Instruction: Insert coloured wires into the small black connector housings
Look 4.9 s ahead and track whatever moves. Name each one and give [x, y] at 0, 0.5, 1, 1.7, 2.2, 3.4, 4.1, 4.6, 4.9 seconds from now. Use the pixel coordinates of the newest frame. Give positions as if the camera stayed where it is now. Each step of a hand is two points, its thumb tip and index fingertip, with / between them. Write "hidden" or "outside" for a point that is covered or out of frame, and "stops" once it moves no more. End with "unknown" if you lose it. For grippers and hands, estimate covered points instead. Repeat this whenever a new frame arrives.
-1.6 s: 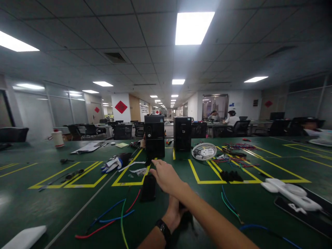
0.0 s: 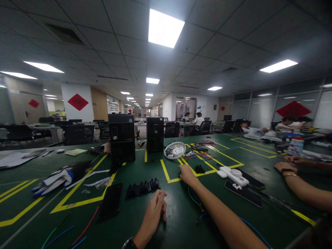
black connector housing: hidden [152, 201] [152, 201] [152, 201] [150, 201] [144, 196] [145, 197] [146, 199] [145, 201]
short blue wire: [198, 204] [198, 204] [198, 204] [198, 204] [203, 197] [162, 190] [155, 196] [153, 202] [152, 205]
left hand: [164, 194]/[167, 197] [150, 189]/[152, 187] [147, 188]/[153, 188] [148, 188]/[152, 188] [148, 188]/[152, 188] [140, 187]/[146, 184] [143, 187]/[148, 184] [146, 190]/[151, 186] [146, 192]/[148, 191]
right hand: [181, 172]/[178, 169] [165, 181]/[164, 177] [191, 185]/[192, 185] [199, 189]/[195, 185] [204, 192]/[197, 190] [164, 189]/[162, 191] [159, 198]/[153, 198] [157, 207]/[150, 203] [155, 214]/[151, 210]

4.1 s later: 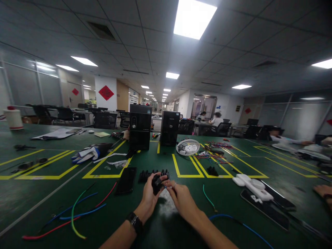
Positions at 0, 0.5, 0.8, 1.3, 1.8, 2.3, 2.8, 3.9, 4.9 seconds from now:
black connector housing: [157, 184] [158, 186] [157, 188] [149, 178] [160, 183] [172, 188] [173, 174] stops
black connector housing: hidden hidden hidden hidden hidden hidden [210, 170] [163, 186] [165, 188]
short blue wire: [167, 185] [164, 190] [162, 193] [160, 197] [90, 213] stops
green wire: [207, 198] [207, 198] [207, 198] [207, 198] [207, 198] [207, 198] hidden [211, 201] [175, 195]
left hand: [156, 174]/[160, 173] [158, 178]/[163, 176] [157, 180]/[160, 179] [144, 173]/[149, 172] [175, 189]/[180, 193] [161, 177]/[166, 181] [172, 184]/[176, 194] [161, 178]/[167, 179] [163, 180]/[166, 176]
right hand: [169, 188]/[164, 187] [167, 196]/[161, 191] [165, 202]/[161, 197] [165, 202]/[165, 199] [142, 167]/[139, 161] [175, 195]/[171, 179] [177, 177]/[176, 165] [216, 198]/[204, 197] [176, 194]/[173, 202]

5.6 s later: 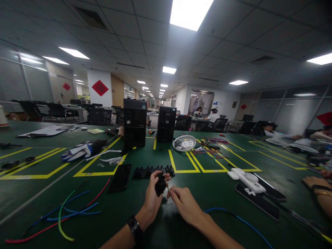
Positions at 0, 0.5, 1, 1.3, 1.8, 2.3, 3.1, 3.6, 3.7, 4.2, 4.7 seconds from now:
black connector housing: [160, 185] [164, 186] [167, 185] [156, 182] [137, 175] [150, 189] [175, 170] [199, 171] [199, 171] hidden hidden
row of black connector housings: [153, 172] [153, 172] [153, 172] [153, 172] [153, 172] [153, 172] [153, 172] [170, 172] [177, 171] [210, 170] [209, 169]
green wire: [168, 190] [171, 188] [165, 186] [162, 185] [169, 187] [32, 218] stops
long blue wire: [240, 218] [240, 218] [240, 218] [240, 218] [240, 218] [240, 218] [240, 218] [240, 218] [240, 218] [221, 211] [201, 183]
left hand: [159, 176]/[160, 172] [162, 180]/[165, 174] [164, 176]/[167, 175] [153, 172]/[159, 169] [140, 167]/[144, 163] unknown
right hand: [170, 190]/[168, 200] [169, 188]/[170, 204] [168, 188]/[169, 202] [166, 189]/[163, 196] [169, 184]/[167, 192] [146, 199]/[143, 174] [177, 175]/[174, 162] [238, 214]/[230, 198] [250, 226]/[239, 208] [228, 223]/[218, 206] [204, 184]/[201, 185]

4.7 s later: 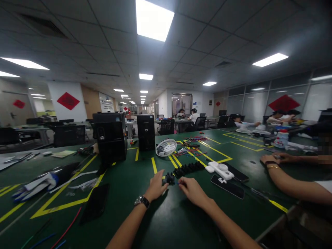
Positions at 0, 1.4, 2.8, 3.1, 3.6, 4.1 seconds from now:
black connector housing: [170, 178] [143, 191] [141, 192] [137, 192] [131, 189] hidden
long blue wire: [179, 184] [156, 209] [142, 188] [147, 194] [145, 182] [24, 243]
left hand: [166, 184]/[165, 173] [141, 191]/[140, 182] [134, 185]/[138, 186] [127, 185]/[133, 186] [116, 184]/[125, 184] [126, 187]/[134, 186]
right hand: [181, 185]/[179, 186] [150, 187]/[146, 185] [144, 195]/[141, 187] [145, 191]/[145, 195] [148, 186]/[147, 188] [103, 208]/[100, 191]

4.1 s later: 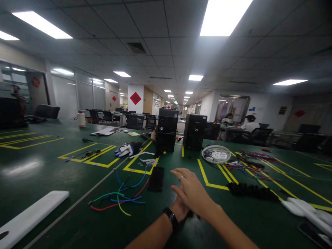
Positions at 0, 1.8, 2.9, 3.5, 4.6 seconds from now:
black connector housing: hidden [200, 204] [196, 201] [198, 202] [196, 196]
green and yellow wire: [118, 197] [118, 197] hidden [252, 213] [253, 181]
green wire: [107, 195] [107, 195] hidden outside [272, 244]
long blue wire: [133, 187] [133, 187] hidden [276, 248] [266, 225]
red wire: [123, 202] [123, 202] hidden outside outside
left hand: [185, 180]/[189, 183] [197, 185]/[198, 187] [196, 187]/[197, 187] [198, 189]/[198, 186] [194, 183]/[197, 185]
right hand: [173, 190]/[170, 174] [112, 208]/[120, 178] unknown

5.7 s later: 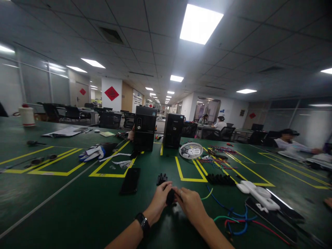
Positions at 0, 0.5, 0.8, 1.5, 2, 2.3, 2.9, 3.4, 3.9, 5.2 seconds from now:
black connector housing: [170, 196] [171, 197] [172, 199] [176, 186] [169, 193] [161, 190] [168, 193] [165, 192] [177, 180] [170, 179]
black connector housing: hidden hidden hidden hidden hidden hidden hidden hidden [210, 179] [196, 178]
green and yellow wire: [206, 197] [207, 199] [207, 199] [207, 200] [205, 197] [199, 199] [161, 161] [72, 199] stops
left hand: [173, 184]/[173, 183] [175, 186]/[176, 183] [175, 188]/[179, 186] [173, 180]/[170, 173] [163, 177]/[171, 185] [158, 179]/[164, 182] [164, 180]/[171, 184] [161, 179]/[170, 181] [178, 186]/[179, 192] [178, 188]/[181, 193]
right hand: [178, 195]/[173, 190] [177, 194]/[175, 199] [178, 194]/[176, 198] [181, 187]/[177, 188] [177, 191]/[174, 194] [174, 194]/[167, 185] [161, 170]/[158, 166] [161, 197]/[159, 178] [177, 184]/[175, 171] [201, 182]/[199, 178]

